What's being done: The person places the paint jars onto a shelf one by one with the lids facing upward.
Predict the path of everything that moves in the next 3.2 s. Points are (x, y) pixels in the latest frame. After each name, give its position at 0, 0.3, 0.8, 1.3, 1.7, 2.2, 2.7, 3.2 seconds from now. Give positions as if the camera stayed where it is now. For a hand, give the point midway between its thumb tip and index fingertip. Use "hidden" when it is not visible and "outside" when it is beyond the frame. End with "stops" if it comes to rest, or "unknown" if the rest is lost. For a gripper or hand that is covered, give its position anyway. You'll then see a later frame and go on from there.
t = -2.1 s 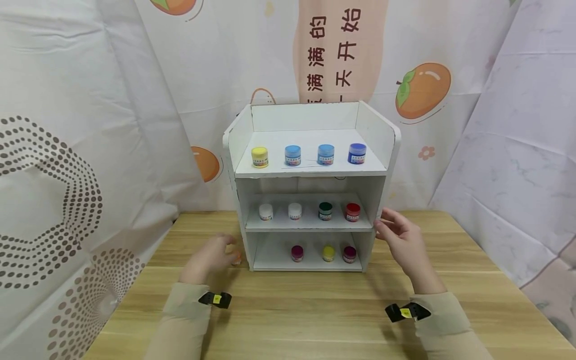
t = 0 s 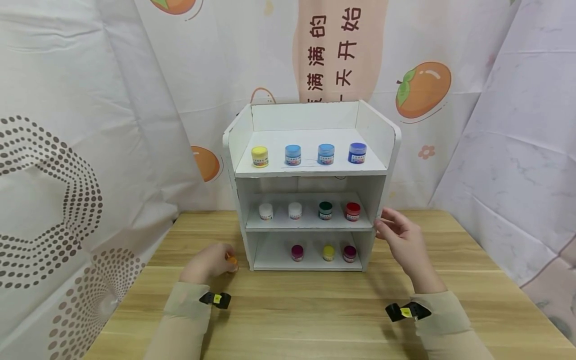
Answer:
orange paint jar: (232, 262) (233, 262) (232, 262) (242, 261) (261, 262) (273, 256) (274, 254) hidden
left hand: (239, 265) (239, 266) (239, 268) (250, 269) (269, 267) (279, 260) (278, 257) unknown

